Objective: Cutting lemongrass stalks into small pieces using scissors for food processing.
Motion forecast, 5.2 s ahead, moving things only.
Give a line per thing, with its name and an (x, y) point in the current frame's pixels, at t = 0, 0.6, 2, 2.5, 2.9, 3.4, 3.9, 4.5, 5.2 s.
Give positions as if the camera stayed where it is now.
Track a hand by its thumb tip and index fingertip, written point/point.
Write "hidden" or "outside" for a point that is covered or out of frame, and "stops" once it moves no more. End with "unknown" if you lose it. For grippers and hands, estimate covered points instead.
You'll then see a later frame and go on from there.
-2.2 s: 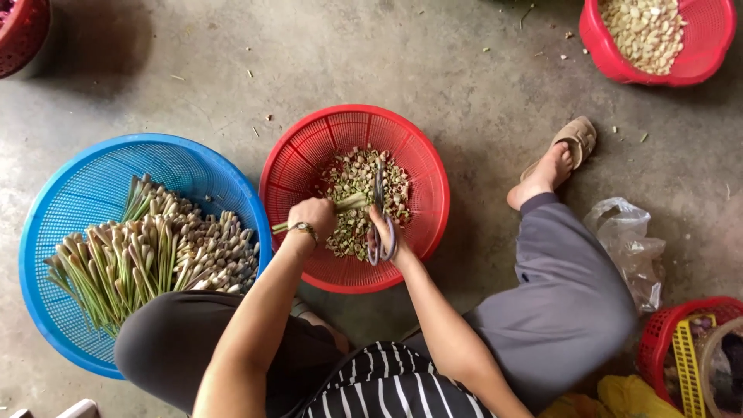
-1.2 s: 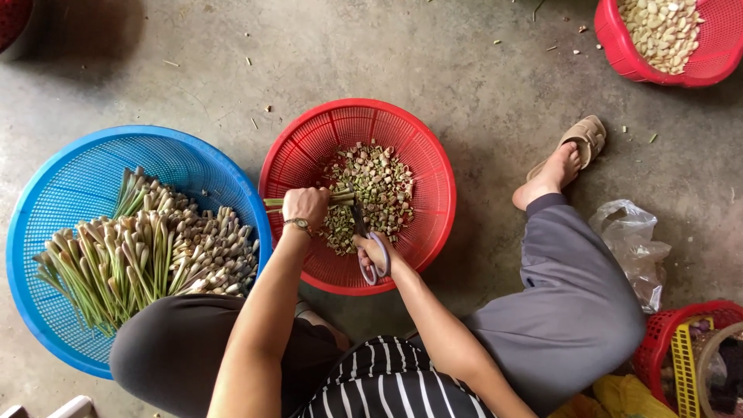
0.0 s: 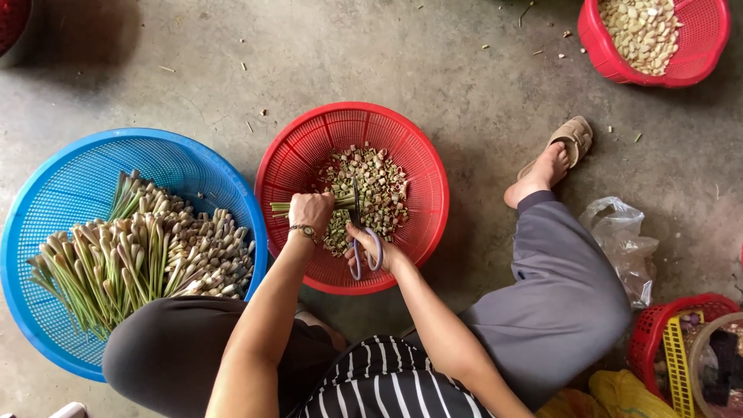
scissors with lavender handles: (360, 229) (360, 236) (357, 236) (361, 235) (351, 230) (356, 238) (348, 232) (354, 232) (394, 216)
bunch of lemongrass stalks: (312, 206) (305, 202) (305, 204) (306, 204) (304, 200) (305, 209) (297, 200) (309, 214) (340, 237)
left hand: (319, 206)/(319, 207) (312, 204)/(314, 205) (314, 203)/(315, 205) (317, 200)/(316, 204) (315, 199)/(313, 200) (316, 206)/(318, 209) (305, 195)/(307, 198) (323, 210)/(323, 212) (363, 236)/(361, 219)
right hand: (347, 222)/(346, 241) (350, 233)/(354, 246) (348, 234)/(350, 246) (352, 232)/(355, 248) (346, 222)/(341, 241) (345, 236)/(349, 249) (346, 222)/(340, 243) (343, 227)/(343, 244) (364, 210)/(371, 213)

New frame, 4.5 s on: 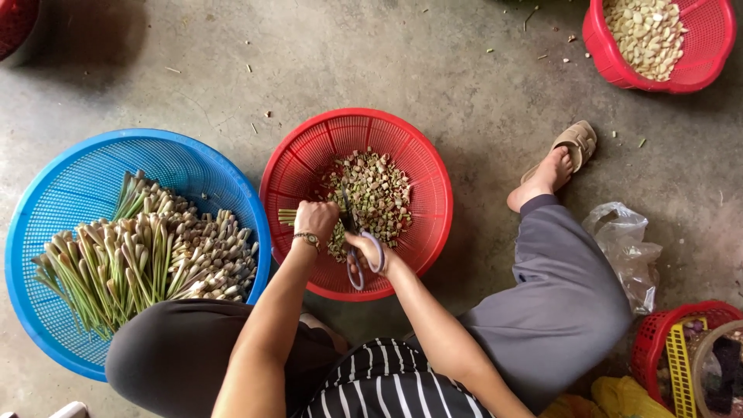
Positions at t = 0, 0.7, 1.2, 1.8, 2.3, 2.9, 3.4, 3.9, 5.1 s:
scissors with lavender handles: (355, 236) (397, 220) (377, 214) (354, 240) (355, 239) (362, 241) (359, 239) (358, 243) (353, 243)
bunch of lemongrass stalks: (311, 217) (342, 240) (340, 234) (316, 213) (326, 221) (323, 199) (336, 219) (322, 201) (334, 222)
left hand: (325, 214)/(325, 216) (366, 240)/(364, 223) (337, 246)/(330, 245) (315, 218)/(309, 224) (314, 235)/(322, 230) (318, 207)/(319, 218) (338, 223)/(330, 234) (322, 217)/(321, 219) (340, 224)/(337, 237)
right hand: (345, 231)/(344, 248) (367, 214)/(374, 217) (359, 211)/(363, 222) (348, 239)/(349, 248) (346, 240)/(346, 248) (356, 236)/(355, 253) (351, 237)/(351, 250) (353, 238)/(348, 256) (344, 241)/(347, 254)

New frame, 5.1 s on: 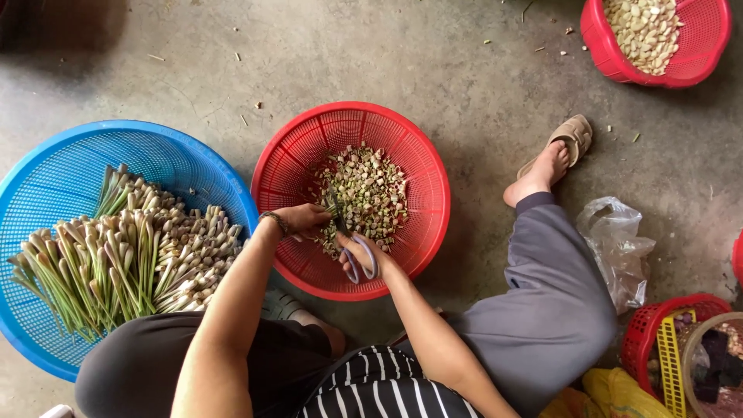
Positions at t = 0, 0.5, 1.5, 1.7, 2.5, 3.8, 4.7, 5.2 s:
scissors with lavender handles: (345, 235) (360, 224) (368, 221) (367, 220) (366, 219) (345, 241) stops
bunch of lemongrass stalks: (325, 214) (339, 232) (342, 234) (340, 231) (340, 223) (317, 206) (319, 214) (313, 204)
left hand: (331, 215)/(328, 228) (350, 230)/(344, 242) (341, 236)/(337, 234) (339, 235)/(338, 236) (338, 229)/(332, 230) (320, 208)/(318, 205) (326, 214)/(325, 216) (318, 210)/(317, 206)
right hand: (335, 232)/(339, 246) (346, 218)/(346, 231) (351, 218)/(355, 225) (349, 220)/(354, 227) (351, 214)/(351, 226) (330, 236)/(337, 246) (328, 237)/(332, 247) (333, 238)/(340, 249)

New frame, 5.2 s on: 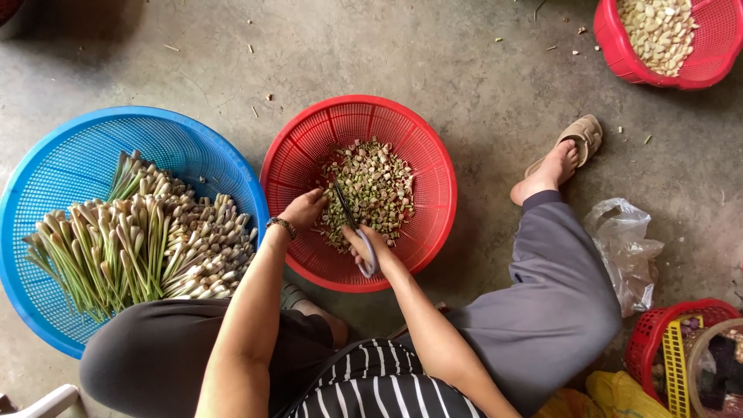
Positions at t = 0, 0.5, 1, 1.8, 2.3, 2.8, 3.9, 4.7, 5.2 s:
scissors with lavender handles: (354, 230) (349, 231) (350, 230) (348, 233) (348, 229) (347, 234) (350, 230) (347, 229) (339, 232)
left hand: (328, 200)/(327, 197) (326, 212)/(322, 208) (320, 201)/(317, 199) (313, 212)/(313, 207) (319, 207)/(323, 200) (307, 220)/(307, 207) (313, 208)/(315, 209) stops
right hand: (343, 227)/(348, 239) (335, 232)/(342, 238) (336, 231)/(346, 237) (329, 235)/(339, 239) (336, 231)/(343, 239) (329, 240)/(340, 237) (335, 234)/(344, 238) (334, 234)/(343, 239) (327, 242)/(336, 237)

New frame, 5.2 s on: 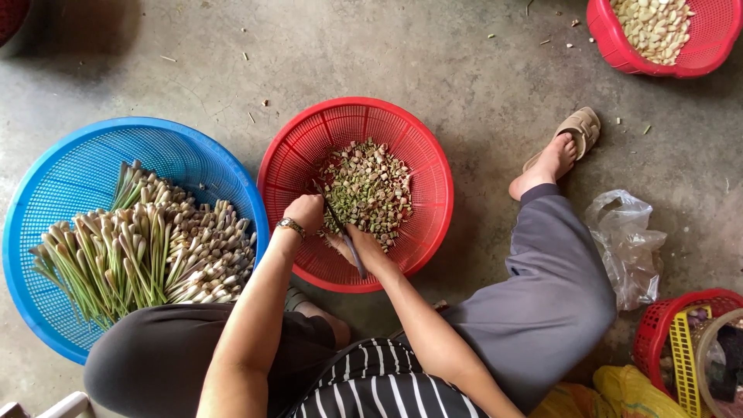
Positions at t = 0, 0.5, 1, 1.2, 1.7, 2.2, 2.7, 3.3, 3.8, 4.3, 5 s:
scissors with lavender handles: (344, 232) (377, 225) (409, 207) (413, 209) (405, 215) (381, 218) (380, 222) (376, 225) (405, 204) (572, 163) (503, 187)
small lemongrass piece: hidden hidden hidden hidden (373, 165) (360, 182) (358, 186) (352, 193) hidden hidden hidden
left hand: (319, 212)/(317, 210) (291, 190)/(293, 175) (311, 235)/(311, 241) (374, 165)/(376, 165) (383, 171)/(374, 167) (363, 185)/(358, 177) (358, 188)/(354, 184) (350, 193)/(348, 191) (187, 165)/(190, 158) (115, 261)/(80, 279) (89, 274)/(80, 275)
right hand: (332, 243)/(341, 237) (364, 209)/(360, 218) (398, 197)/(394, 212) (399, 205)/(401, 220) (390, 209)/(399, 218) (367, 220)/(384, 217) (364, 222)/(379, 219) (369, 231)/(376, 232) (393, 202)/(399, 217) (568, 153)/(554, 170) (500, 204)/(495, 204)

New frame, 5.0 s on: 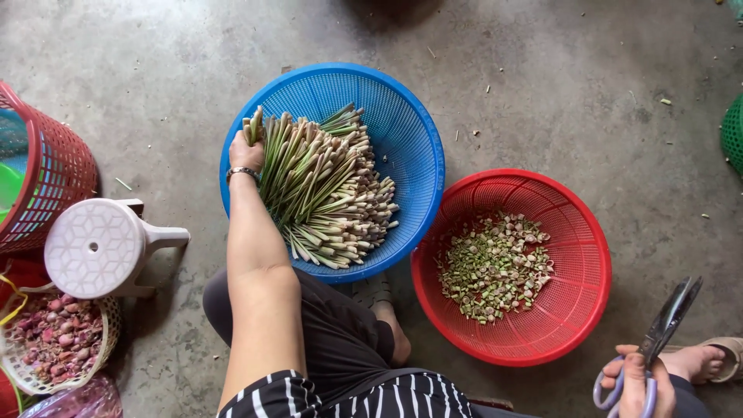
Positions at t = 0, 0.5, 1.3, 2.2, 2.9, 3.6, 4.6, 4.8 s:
scissors with lavender handles: (650, 347) (497, 269) (542, 283) (495, 281) (466, 274) (457, 280) (490, 281) (488, 279)
bunch of lemongrass stalks: (252, 135) (410, 179) (479, 294) (431, 229) (440, 216) (432, 225) (438, 267) (440, 268)
left hand: (262, 138)/(255, 134) (426, 202)/(413, 202) (489, 313)/(499, 268) (455, 241)/(459, 231) (460, 218)/(462, 216) (452, 234)/(457, 233) (444, 285)/(446, 268) (431, 278)/(424, 270)
right hand: (639, 358)/(624, 353) (480, 273)/(491, 268) (517, 273)/(525, 268) (487, 275)/(489, 277) (470, 272)/(451, 271) (454, 277)/(445, 282) (481, 271)/(470, 273) (480, 269)/(470, 273)

